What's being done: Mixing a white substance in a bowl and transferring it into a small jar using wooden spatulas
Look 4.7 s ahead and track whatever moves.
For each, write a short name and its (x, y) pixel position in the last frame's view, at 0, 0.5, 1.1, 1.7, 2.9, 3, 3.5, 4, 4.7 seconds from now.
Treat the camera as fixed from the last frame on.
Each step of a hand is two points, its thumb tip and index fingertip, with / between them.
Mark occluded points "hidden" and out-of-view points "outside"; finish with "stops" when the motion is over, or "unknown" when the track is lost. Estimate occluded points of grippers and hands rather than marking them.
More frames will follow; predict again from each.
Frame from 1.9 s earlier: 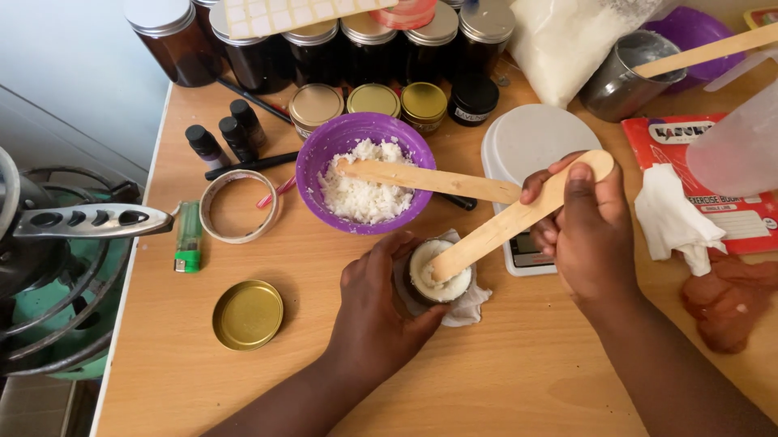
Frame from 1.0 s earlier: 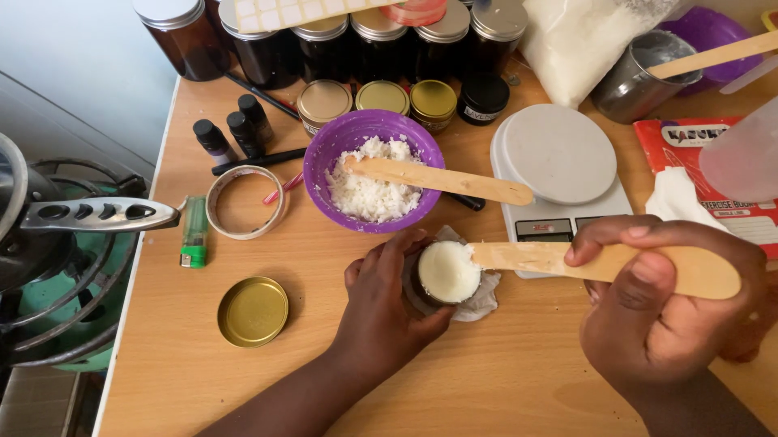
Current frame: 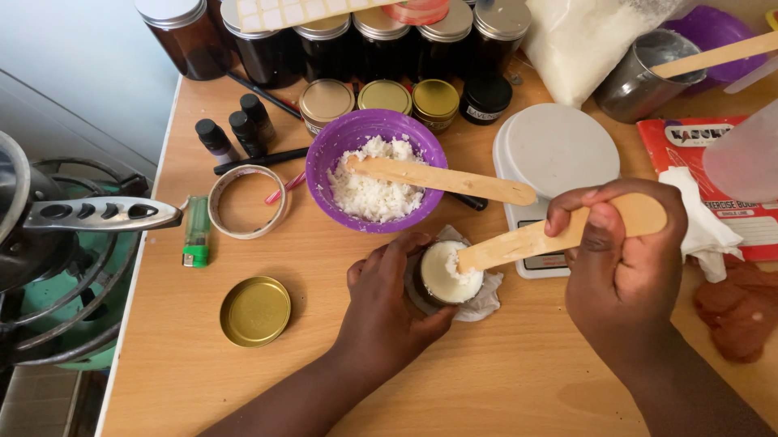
wooden spatula: (559, 234) (555, 220) (594, 241) (550, 211) (574, 244) (567, 237) (561, 223) (600, 239) (556, 218)
right hand: (602, 205)/(600, 201) (612, 177)/(598, 181) (651, 237)/(644, 227) (614, 170)/(594, 172) (616, 220)/(619, 214) (614, 206)/(613, 204) (622, 184)/(607, 185) (654, 242)/(652, 225) (605, 196)/(593, 194)

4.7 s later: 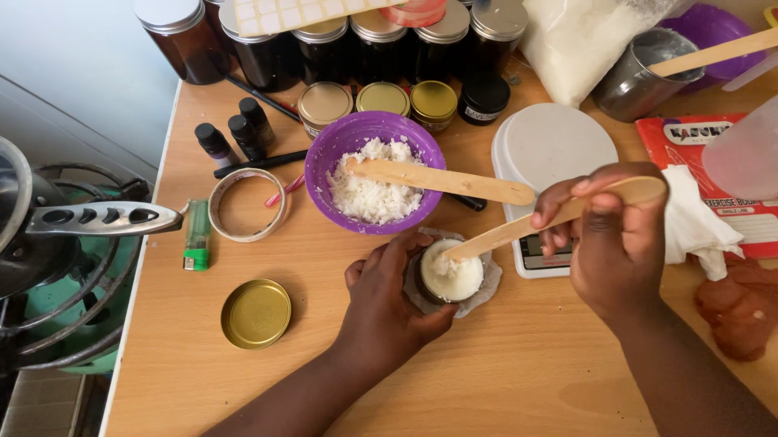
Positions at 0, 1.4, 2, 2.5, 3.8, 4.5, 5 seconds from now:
wooden spatula: (553, 217) (550, 229) (541, 220) (577, 257) (562, 242) (539, 214) (602, 250)
small white tissue: (484, 286) (478, 285) (478, 284) (479, 284) (476, 288) (474, 291) (470, 299)
left hand: (451, 314)/(430, 243) (448, 312)/(432, 238) (452, 311)/(436, 235) (468, 327)/(455, 252) (457, 307)/(431, 238) (449, 319)/(427, 232) (456, 313)/(432, 231)
right hand: (601, 194)/(590, 192) (577, 207)/(582, 200) (580, 192)/(576, 188) (601, 256)/(595, 242) (592, 231)/(597, 222) (587, 174)/(576, 178) (632, 227)/(639, 217)

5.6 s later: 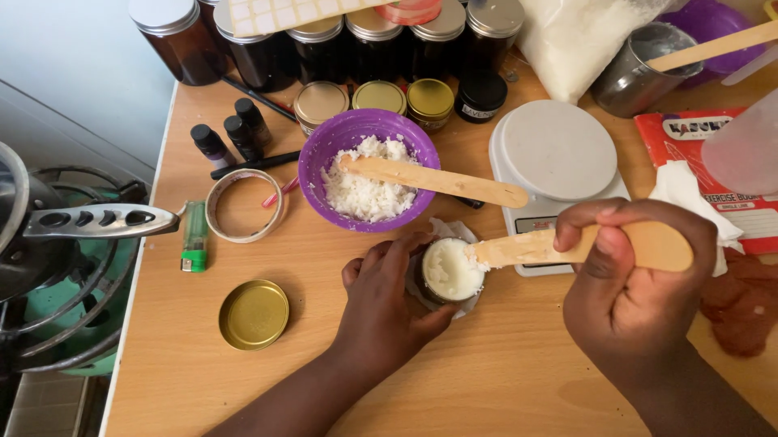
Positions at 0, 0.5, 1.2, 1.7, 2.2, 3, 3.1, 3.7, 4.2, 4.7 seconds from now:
wooden spatula: (579, 246) (550, 217) (607, 234) (571, 242) (553, 221) (616, 244) (605, 253) (603, 235) stops
right hand: (607, 224)/(621, 216) (582, 180)/(584, 178) (633, 213)/(651, 199) (593, 223)/(600, 216) (575, 191)/(582, 187) (632, 218)/(652, 209) (621, 230)/(642, 224) (625, 210)/(646, 207) (626, 208)/(640, 205) (624, 205)/(637, 201)

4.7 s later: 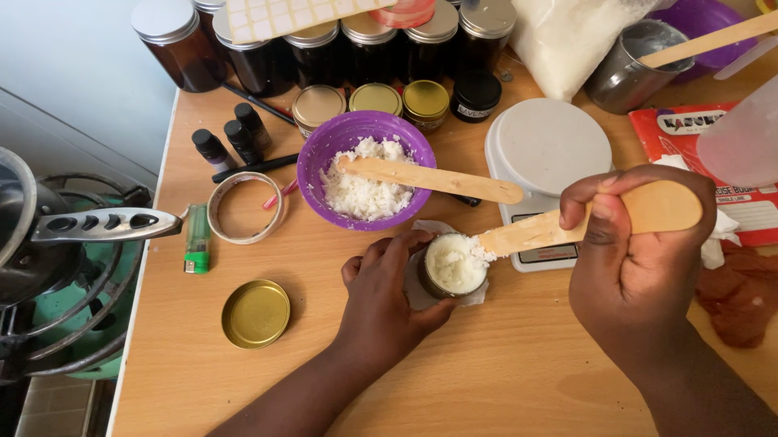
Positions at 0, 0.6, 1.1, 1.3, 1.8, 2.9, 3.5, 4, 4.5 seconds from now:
wooden spatula: (587, 222) (568, 216) (540, 207) (557, 204) (597, 243) (543, 204) (605, 228) (578, 239) (575, 229)
small white tissue: (474, 295) (474, 295) (474, 295) (474, 295) (475, 289) (474, 289) (465, 295) (460, 303) (460, 304)
right hand: (611, 196)/(623, 192) (591, 188)/(597, 181) (570, 166)/(573, 170) (595, 167)/(594, 168) (612, 217)/(631, 213) (573, 167)/(574, 171) (618, 202)/(634, 198) (598, 215)/(601, 210) (599, 200)/(600, 198)

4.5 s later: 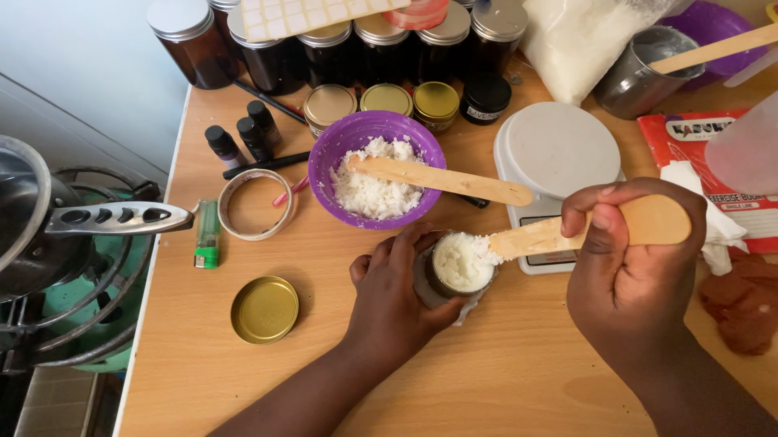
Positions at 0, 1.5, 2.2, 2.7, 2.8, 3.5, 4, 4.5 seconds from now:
wooden spatula: (587, 232) (579, 207) (603, 252) (582, 232) (578, 227) (553, 208) (617, 227) (573, 230)
right hand: (611, 203)/(613, 201) (609, 174)/(613, 172) (611, 228)/(619, 222) (596, 214)/(603, 209) (590, 208)/(599, 202) (581, 170)/(580, 175) (633, 209)/(643, 200) (592, 210)/(589, 204)

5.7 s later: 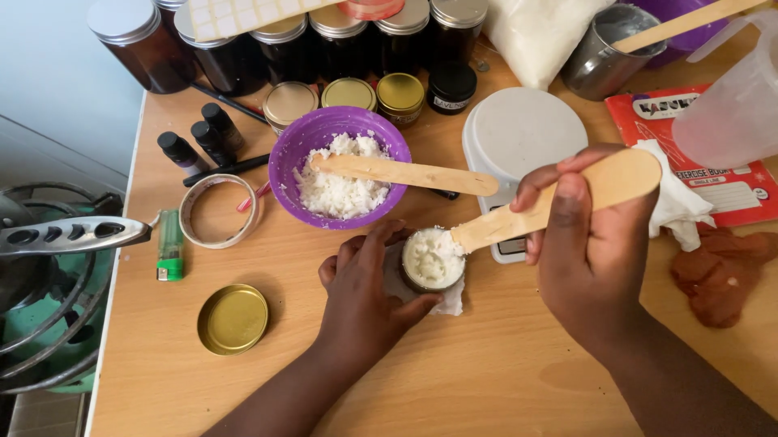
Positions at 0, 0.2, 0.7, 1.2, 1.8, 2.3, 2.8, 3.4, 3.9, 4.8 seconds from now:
wooden spatula: (554, 205) (559, 231) (531, 230) (526, 198) (572, 216) (525, 223) (528, 197) (555, 241) (525, 231) (538, 195)
right hand: (570, 179)/(573, 174) (563, 212)/(568, 200) (545, 211)/(540, 203) (544, 165)/(545, 165) (582, 191)/(592, 183) (539, 199)/(534, 195) (550, 163)/(546, 166) (544, 228)/(551, 214) (530, 218)/(530, 209) (547, 170)/(552, 168)

